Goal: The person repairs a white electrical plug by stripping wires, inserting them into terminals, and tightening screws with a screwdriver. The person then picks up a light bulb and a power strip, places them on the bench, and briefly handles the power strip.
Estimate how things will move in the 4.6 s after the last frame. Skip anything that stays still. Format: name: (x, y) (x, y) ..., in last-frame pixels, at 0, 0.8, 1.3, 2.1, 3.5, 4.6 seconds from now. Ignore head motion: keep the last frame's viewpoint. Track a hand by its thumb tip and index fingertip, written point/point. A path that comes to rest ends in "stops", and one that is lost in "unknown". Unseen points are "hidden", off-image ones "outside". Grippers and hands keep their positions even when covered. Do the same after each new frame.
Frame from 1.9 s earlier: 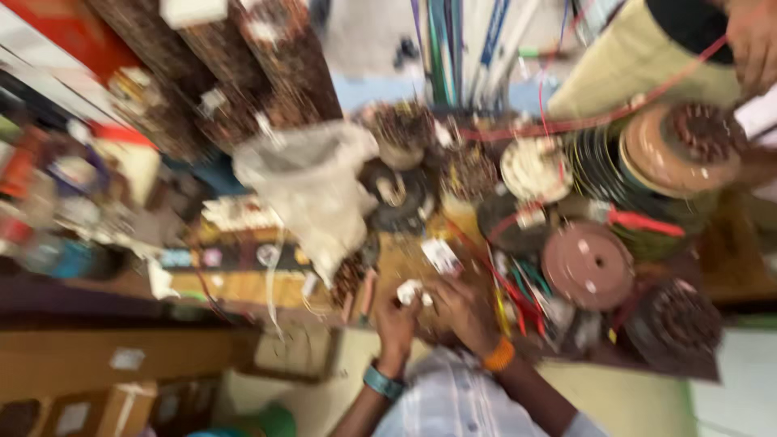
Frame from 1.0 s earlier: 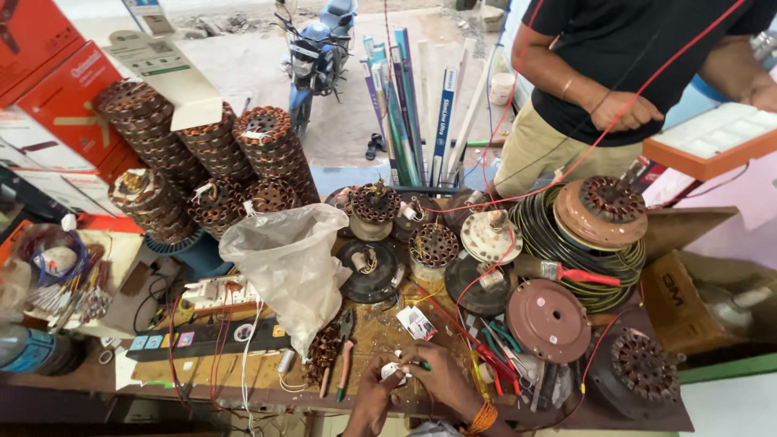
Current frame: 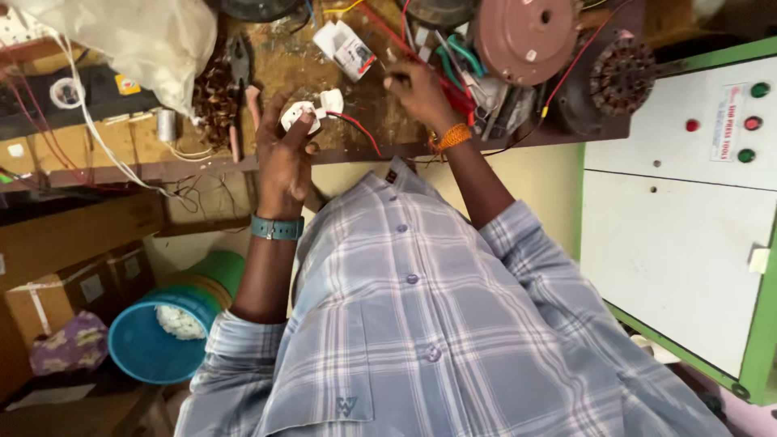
white electrical plug with red and black wire: (300, 117) (312, 120) (311, 115) (319, 103) (313, 100) (307, 87)
long red screwdriver: (413, 55) (423, 58) (477, 32) (516, 118) (470, 134) (523, 138)
small green screwdriver: (381, 95) (380, 72) stops
left hand: (307, 118)/(290, 89) (321, 112)/(320, 107) (321, 109)/(315, 102) (333, 94)/(331, 87) (327, 100)/(295, 69) (323, 87)/(271, 45)
right hand: (382, 78)/(382, 65) (452, 104)/(462, 82) (515, 59)/(527, 41) (591, 128)/(694, 128) (490, 169)/(587, 151) (567, 183)/(654, 170)

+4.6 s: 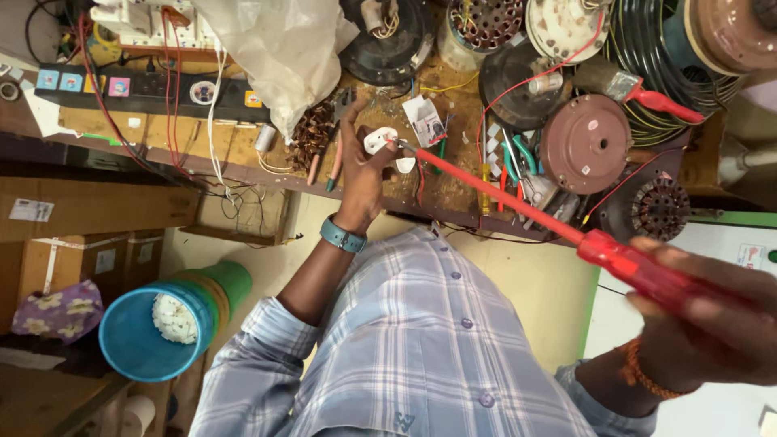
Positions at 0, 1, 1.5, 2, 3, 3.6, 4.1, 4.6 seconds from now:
white electrical plug with red and black wire: (381, 141) (354, 142) (359, 137) (372, 134) (385, 139) (366, 144) (366, 150) (364, 152)
long red screwdriver: (573, 237) (536, 216) (556, 198) (560, 219) (601, 225) (592, 217) (568, 220) (547, 239)
left hand: (395, 144)/(363, 99) (369, 144)/(343, 108) (373, 136)/(370, 117) (386, 132)/(385, 115) (400, 138)/(402, 123) (369, 156)/(367, 120) (377, 158)/(365, 127) (378, 159)/(367, 133)
right hand: (619, 289)/(715, 298) (581, 248)/(658, 253) (595, 241)/(680, 237) (621, 241)/(710, 254) (660, 237)/(749, 257) (654, 243)/(738, 257) (640, 242)/(704, 253) (594, 284)/(669, 292)

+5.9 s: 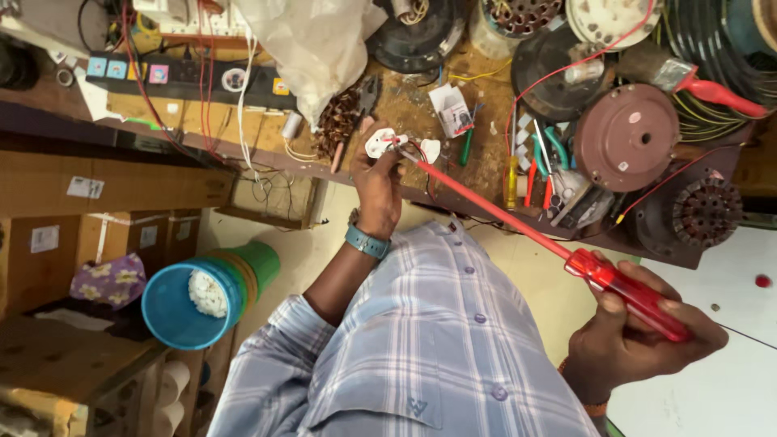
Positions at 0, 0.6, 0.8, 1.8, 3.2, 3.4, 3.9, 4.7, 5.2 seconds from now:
white electrical plug with red and black wire: (384, 143) (386, 141) (385, 140) (384, 130) (407, 139) (399, 139) (378, 148) (439, 171) (453, 166)
long red screwdriver: (549, 245) (554, 242) (561, 239) (596, 256) (612, 260) (608, 255) (652, 211) (530, 118) (535, 122)
left hand: (395, 149)/(384, 123) (400, 148)/(387, 120) (399, 147)/(387, 118) (398, 134)/(384, 106) (419, 149)/(412, 122) (411, 146)/(402, 124) (388, 157)/(381, 132) (435, 164)/(435, 161) (451, 166)/(446, 157)
right hand: (616, 285)/(667, 308) (628, 289)/(681, 310) (642, 287)/(694, 306) (639, 282)/(706, 286) (672, 293)/(761, 329) (666, 293)/(747, 323) (702, 296)/(737, 303) (540, 164)/(541, 153) (474, 177)/(479, 166)

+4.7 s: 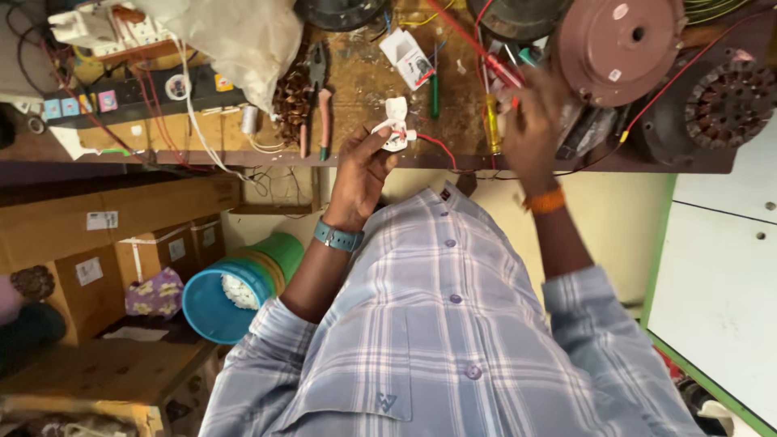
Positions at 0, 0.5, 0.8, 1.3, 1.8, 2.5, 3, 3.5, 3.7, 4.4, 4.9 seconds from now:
white electrical plug with red and black wire: (392, 135) (404, 127) (403, 138) (395, 134) (382, 131) (369, 141) (372, 116) (380, 110) stops
long red screwdriver: (480, 51) (486, 54) (486, 54) (486, 54) (486, 54) (495, 39) (567, 167) (521, 180) (521, 181) (519, 182) (512, 184)
left hand: (385, 129)/(387, 124) (402, 128)/(396, 119) (397, 135)/(403, 119) (410, 146)/(404, 117) (407, 138)/(396, 113) (382, 143)/(376, 132) (388, 119)/(381, 102) (395, 115)/(389, 93) (397, 117)/(391, 96) (398, 113)/(392, 95) (398, 108)/(391, 91)
right hand: (506, 100)/(505, 87) (427, 134)/(430, 121) (422, 133)/(424, 128) (423, 143)/(422, 128) (415, 143)/(413, 131) (533, 86)/(549, 67) (687, 222)/(735, 207) (618, 231)/(647, 231) (616, 236)/(648, 233) (618, 244)/(651, 238) (591, 257)/(629, 246)

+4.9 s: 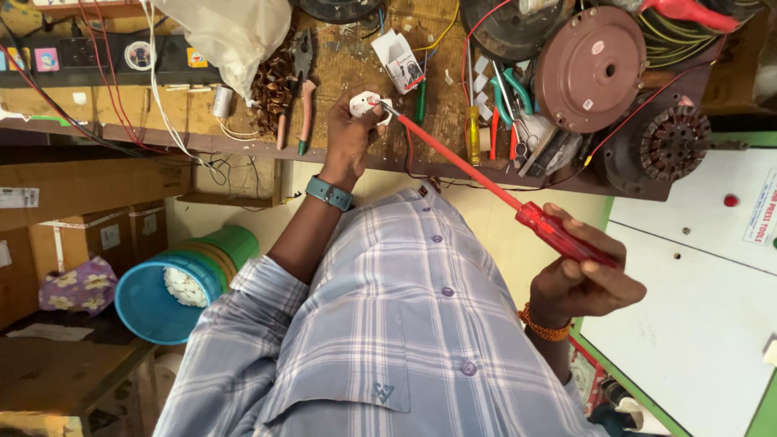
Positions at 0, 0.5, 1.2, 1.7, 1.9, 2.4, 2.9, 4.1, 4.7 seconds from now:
white electrical plug with red and black wire: (365, 104) (373, 106) (379, 107) (380, 103) (381, 101) (369, 93) (353, 52) (358, 68) (363, 97)
long red screwdriver: (500, 193) (514, 206) (526, 210) (530, 209) (534, 209) (522, 190) (542, 162) (548, 181) (540, 191)
left hand: (380, 108)/(375, 91) (391, 111)/(388, 93) (396, 111)/(394, 92) (398, 107)/(397, 86) (400, 103)/(399, 82) (387, 93)/(385, 72) (370, 56)/(368, 21) (372, 68)/(370, 45) (377, 103)/(377, 79)
right hand: (569, 267)/(599, 258) (590, 279)/(619, 273) (606, 292)/(638, 287) (612, 289)/(643, 284) (618, 293)/(648, 290) (601, 269)/(642, 259) (640, 248)/(668, 224) (606, 237)/(687, 248) (594, 231)/(678, 251)

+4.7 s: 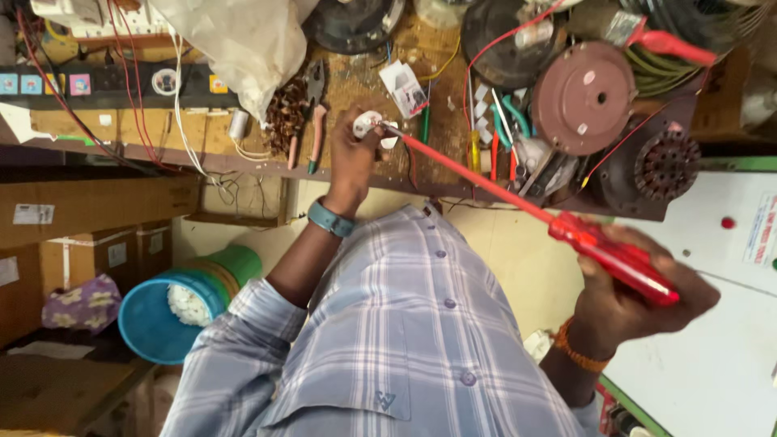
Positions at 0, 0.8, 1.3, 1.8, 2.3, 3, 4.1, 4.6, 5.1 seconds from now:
white electrical plug with red and black wire: (368, 124) (360, 146) (368, 144) (374, 140) (382, 138) (385, 141) (381, 131) (386, 142) (337, 158)
long red screwdriver: (534, 212) (541, 208) (548, 208) (610, 211) (585, 218) (590, 235) (590, 257) (574, 261) (533, 162)
left hand: (381, 129)/(382, 107) (364, 148)/(362, 115) (373, 147)/(373, 113) (386, 161)/(383, 114) (401, 150)/(388, 99) (402, 157)/(392, 104) (397, 149)/(399, 114) (399, 157)/(403, 127) (347, 167)/(337, 142)
right hand: (588, 251)/(669, 272) (612, 236)/(669, 246) (622, 234)/(684, 244) (698, 254)/(751, 262) (686, 260)/(745, 265) (681, 285)/(755, 289) (646, 314)/(776, 338) (626, 307)/(737, 333) (602, 200)/(600, 199)

